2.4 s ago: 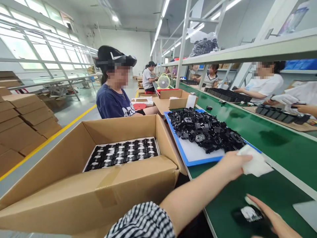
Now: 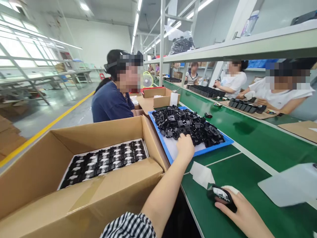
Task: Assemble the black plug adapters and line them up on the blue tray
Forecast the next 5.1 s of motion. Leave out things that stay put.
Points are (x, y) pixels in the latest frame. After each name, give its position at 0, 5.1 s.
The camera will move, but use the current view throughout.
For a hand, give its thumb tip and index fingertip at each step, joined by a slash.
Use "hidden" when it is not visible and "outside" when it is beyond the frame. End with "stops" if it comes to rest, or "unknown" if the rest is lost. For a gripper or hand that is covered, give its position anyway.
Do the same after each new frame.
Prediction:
left hand: (186, 141)/(188, 136) (224, 195)/(221, 183)
right hand: (215, 197)/(215, 189) outside

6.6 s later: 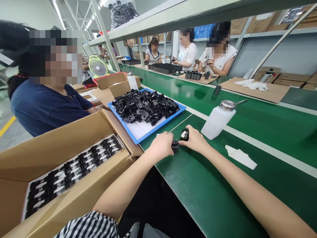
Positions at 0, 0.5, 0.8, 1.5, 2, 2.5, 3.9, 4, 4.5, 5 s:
black adapter body: (175, 147) (173, 147) (173, 147) (174, 147) (174, 146) (175, 147) (165, 150) stops
black adapter body: (185, 135) (185, 134) (185, 134) (185, 134) (185, 134) (185, 134) (184, 140) (184, 143) (185, 141) (186, 139)
black pronged plug cover: (175, 143) (173, 144) (173, 144) (174, 144) (174, 144) (176, 144) (165, 146) stops
black pronged plug cover: hidden hidden hidden hidden hidden hidden (163, 114) (176, 121) (194, 125) (193, 127)
left hand: (172, 154)/(172, 139) (171, 150)/(172, 142) (172, 149)/(173, 142) (171, 149)/(170, 146) (173, 149)/(171, 147) (171, 150)/(169, 146) (162, 116)/(158, 114) (174, 121)/(168, 122) (186, 122)/(192, 125) (187, 145)/(181, 135)
right hand: (179, 140)/(186, 127) (175, 149)/(171, 143) (176, 148)/(170, 141) (176, 149)/(172, 144) (175, 148)/(172, 145) (175, 152)/(175, 144) (180, 146)/(179, 133) (181, 147)/(179, 131) (197, 128)/(191, 120) (190, 130)/(187, 125)

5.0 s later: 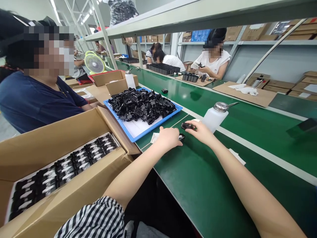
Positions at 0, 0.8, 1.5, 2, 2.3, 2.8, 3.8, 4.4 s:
black pronged plug cover: (188, 126) (190, 126) (193, 123) (188, 129) (182, 136) stops
left hand: (182, 143)/(177, 134) (175, 138)/(175, 127) (184, 136)/(185, 138) (175, 134)/(177, 131) (180, 147)/(178, 135) (177, 140)/(178, 133) (176, 140)/(177, 135) (179, 139)/(179, 133)
right hand: (186, 129)/(183, 124) (188, 128)/(186, 125) (191, 126)/(189, 124) (186, 132)/(182, 128) (181, 139)/(177, 135) (181, 139)/(181, 135) stops

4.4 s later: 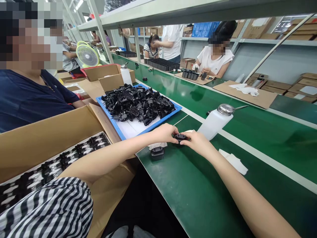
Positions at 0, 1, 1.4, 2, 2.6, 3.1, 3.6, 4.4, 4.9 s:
black adapter body: (157, 154) (157, 154) (161, 154) (166, 161) hidden hidden outside hidden hidden
black adapter body: (180, 140) (180, 140) (171, 146) (172, 154) hidden hidden outside hidden hidden
black pronged plug cover: (157, 150) (157, 150) (161, 151) (167, 158) hidden hidden outside hidden hidden
black pronged plug cover: (180, 137) (180, 137) (171, 143) (173, 150) hidden hidden outside hidden hidden
left hand: (177, 143)/(178, 137) (170, 138)/(172, 130) (162, 167)/(162, 140) (168, 171)/(170, 148) outside/(260, 174) unknown
right hand: (181, 141)/(179, 135) (180, 145)/(179, 137) (172, 157)/(166, 139) (177, 168)/(172, 153) unknown

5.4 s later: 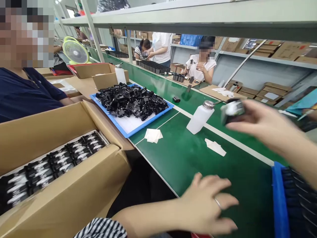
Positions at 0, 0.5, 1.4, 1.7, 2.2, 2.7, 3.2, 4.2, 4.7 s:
folded white wipe: (153, 136) (156, 135) (167, 132) (155, 138) (152, 133) stops
black adapter body: (233, 112) (167, 136) (167, 137) (167, 137) (167, 139) (166, 138) (165, 140) (167, 136) (167, 139)
black pronged plug cover: hidden hidden hidden hidden hidden (145, 117) (169, 132) (168, 133) (168, 136)
left hand: (233, 221)/(244, 199) (150, 131)/(157, 125) (163, 141)/(172, 142) (153, 138)/(158, 138) (142, 120)/(144, 119) (145, 116)/(146, 116) (160, 138)/(161, 128) (165, 139)/(167, 133) (167, 140)/(168, 136)
right hand: (223, 123)/(224, 110) (174, 140)/(171, 130) (163, 143)/(164, 135) (161, 142)/(166, 132) (161, 146)/(166, 134) (176, 127)/(173, 127) (171, 134)/(168, 131) (170, 137)/(170, 133) (210, 117)/(209, 119)

